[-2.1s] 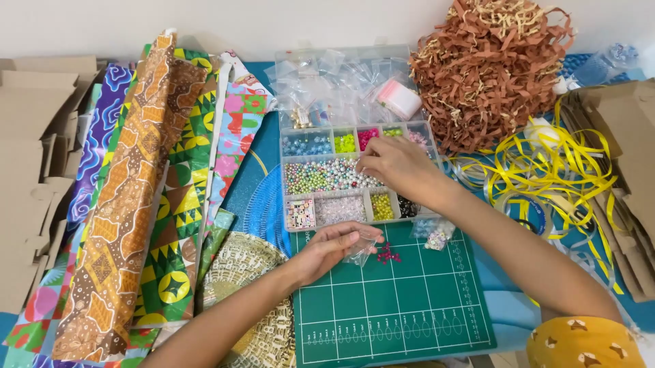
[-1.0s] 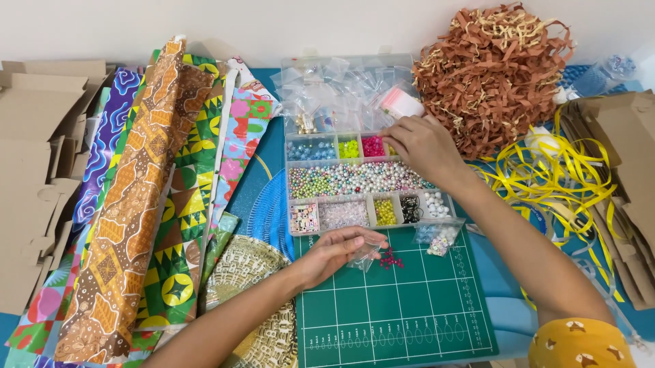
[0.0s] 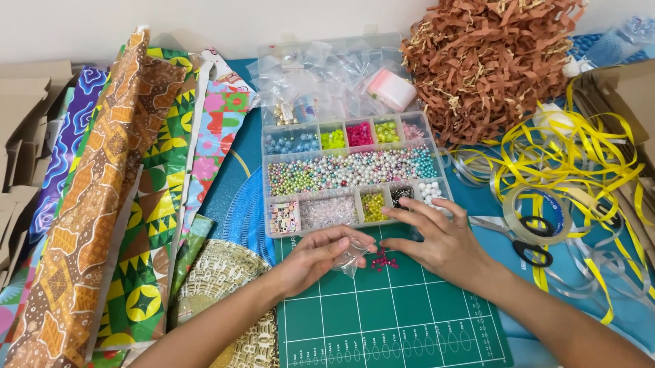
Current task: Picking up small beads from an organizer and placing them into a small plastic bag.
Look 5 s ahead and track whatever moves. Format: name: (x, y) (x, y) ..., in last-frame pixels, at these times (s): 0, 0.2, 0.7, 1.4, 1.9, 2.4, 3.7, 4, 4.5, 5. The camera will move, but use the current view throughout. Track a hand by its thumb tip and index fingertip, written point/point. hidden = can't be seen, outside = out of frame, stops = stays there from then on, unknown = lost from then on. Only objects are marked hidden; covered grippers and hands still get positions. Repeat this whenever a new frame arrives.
small clear plastic bag: (351, 259) (351, 259) (354, 265) (358, 275) (354, 260) (356, 259) (350, 259) (351, 258) (357, 265) (352, 256)
left hand: (347, 240)/(371, 241) (350, 240)/(372, 240) (358, 247)/(377, 246) (368, 267)/(382, 262) (352, 237)/(376, 242) (353, 240)/(376, 245) (346, 238)/(370, 244) (350, 241)/(371, 244) (359, 247)/(376, 251) (349, 235)/(373, 242)
right hand: (392, 240)/(388, 242) (386, 248)/(386, 247) (394, 238)/(396, 236) (387, 263)/(384, 253) (389, 246)/(385, 250) (382, 249)/(379, 248) (379, 232)/(374, 230) (373, 239)/(375, 236) (382, 249)/(373, 247) (399, 255)/(398, 260)

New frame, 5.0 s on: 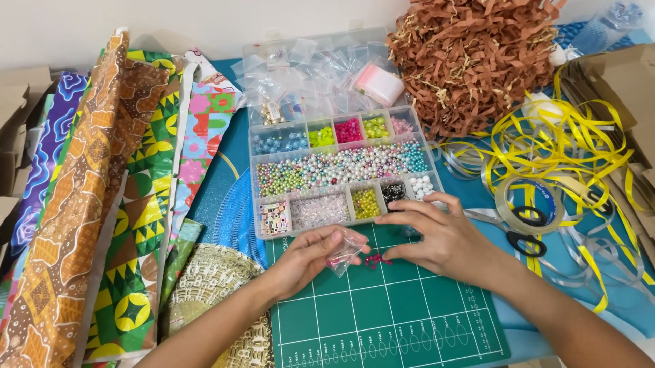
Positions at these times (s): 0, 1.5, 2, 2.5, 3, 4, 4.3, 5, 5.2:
small clear plastic bag: (344, 255) (353, 262) (348, 254) (348, 254) (353, 264) (353, 262) (348, 258) (352, 263) (356, 265)
left hand: (340, 233)/(365, 239) (355, 250)/(372, 250) (343, 233)/(368, 235) (344, 237)/(367, 237) (355, 254)/(372, 252) (347, 242)/(370, 244) (344, 237)/(368, 239) (351, 244)/(374, 244) (355, 254)/(373, 254)
right hand: (392, 251)/(391, 256) (379, 251)/(371, 244) (393, 250)/(399, 251) (392, 261)/(396, 255) (386, 250)/(388, 247) (387, 249)/(386, 247) (378, 267)/(394, 255) (387, 248)/(387, 244) (378, 254)/(374, 248)

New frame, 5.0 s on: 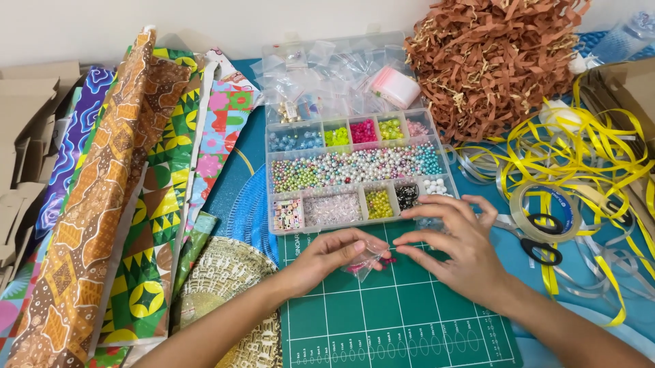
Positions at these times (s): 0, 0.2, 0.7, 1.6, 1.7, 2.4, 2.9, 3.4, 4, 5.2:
right hand: (400, 248)/(400, 244) (390, 254)/(386, 247) (393, 254)/(385, 245) (396, 252)/(397, 246) (394, 256)/(401, 249) (399, 243)/(403, 240) (387, 246)/(382, 240) (398, 241)/(399, 237) (392, 253)/(392, 253) (399, 241)/(395, 238)

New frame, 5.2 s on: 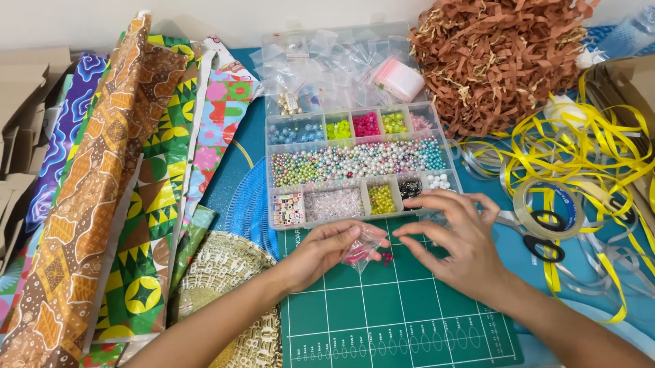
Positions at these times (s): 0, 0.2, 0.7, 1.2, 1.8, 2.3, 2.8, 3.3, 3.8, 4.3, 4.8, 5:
small clear plastic bag: (361, 250) (362, 252) (364, 255) (369, 261) (361, 249) (360, 251) (362, 255) (366, 258) (358, 248) (359, 250) (367, 262) (368, 262)
small pink bead: hidden hidden hidden hidden hidden (367, 284) (367, 284) (367, 284) (350, 290) (357, 290) (384, 246) hidden
left hand: (360, 233)/(384, 233) (361, 234)/(384, 235) (364, 239)/(386, 240) (370, 248)/(387, 250) (359, 233)/(383, 233) (359, 234)/(382, 235) (364, 234)/(386, 238) (367, 239)/(387, 242) (357, 230)/(381, 234) (358, 232)/(382, 234) (371, 252)/(388, 252) (370, 252)/(389, 253)
right hand: (402, 237)/(398, 234) (390, 257)/(396, 251) (395, 246)/(396, 245) (392, 249)/(387, 239) (398, 242)/(393, 238) (388, 256)/(386, 249) (401, 238)/(401, 232) (390, 241)/(383, 234) (376, 284)/(353, 285) (366, 288)/(362, 289) (394, 251)/(391, 243) (394, 250)/(389, 243)

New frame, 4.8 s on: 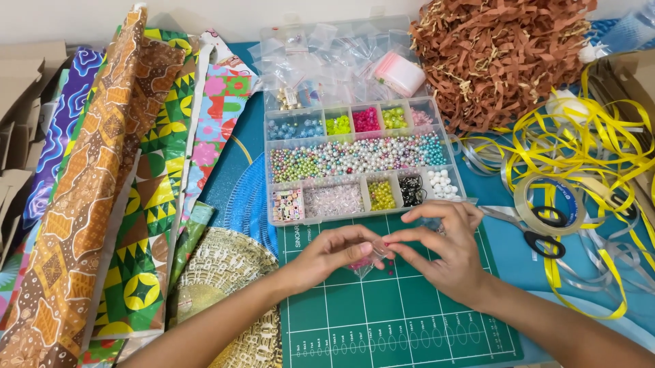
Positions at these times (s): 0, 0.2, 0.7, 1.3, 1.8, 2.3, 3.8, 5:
small clear plastic bag: (366, 259) (367, 259) (358, 246) (360, 250) (368, 259) (359, 248) (368, 262) (357, 246)
small pink bead: (391, 264) (391, 264) (390, 262) (393, 247) (388, 245) hidden hidden hidden
small pink bead: (391, 274) (391, 274) (391, 274) (391, 274) (391, 274) (392, 271) (387, 248) hidden
left hand: (370, 248)/(387, 248) (369, 248)/(388, 249) (358, 229)/(381, 230) (363, 236)/(383, 235) (370, 249)/(387, 249) (359, 232)/(382, 232) (373, 254)/(390, 253) (357, 225)/(381, 228)
right hand: (394, 247)/(391, 239) (393, 246)/(388, 239) (401, 261)/(397, 257) (397, 250)/(400, 243) (397, 248)/(392, 241) (397, 273)/(397, 267) (397, 252)/(389, 241) (386, 242)/(391, 240)

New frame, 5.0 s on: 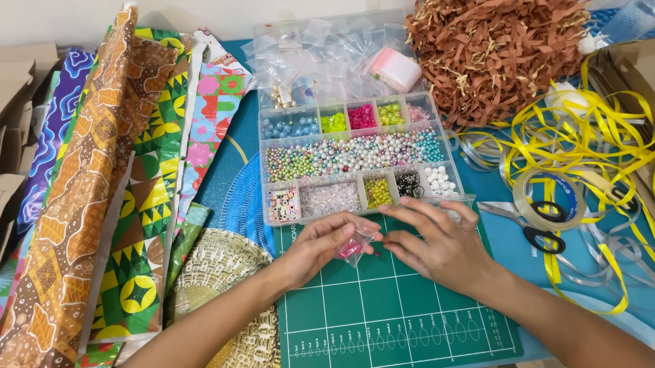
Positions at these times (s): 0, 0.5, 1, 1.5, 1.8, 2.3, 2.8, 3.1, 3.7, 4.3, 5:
small clear plastic bag: (354, 245) (365, 255) (354, 240) (356, 243) (368, 256) (367, 257) (365, 262) (365, 261) (364, 261) (359, 251) (358, 250)
small pink bead: (378, 255) (378, 255) (378, 255) (387, 242) (388, 242) hidden hidden hidden hidden hidden hidden
left hand: (354, 224)/(379, 226) (369, 243)/(385, 243) (349, 217)/(375, 222) (354, 224)/(377, 226) (376, 249)/(391, 246) (370, 251)/(386, 245) (371, 249)/(387, 247) (370, 247)/(387, 246) (371, 248)/(389, 246) (362, 235)/(382, 233) (363, 236)/(382, 234)
right hand: (383, 240)/(389, 238) (389, 239)/(390, 236) (384, 248)/(389, 238) (387, 238)/(395, 238) (391, 242)/(391, 238) (392, 252)/(383, 241) (386, 139)/(377, 122) (369, 126)/(359, 123) (370, 123)/(360, 118) (361, 117)/(356, 115) (369, 106)/(364, 101)

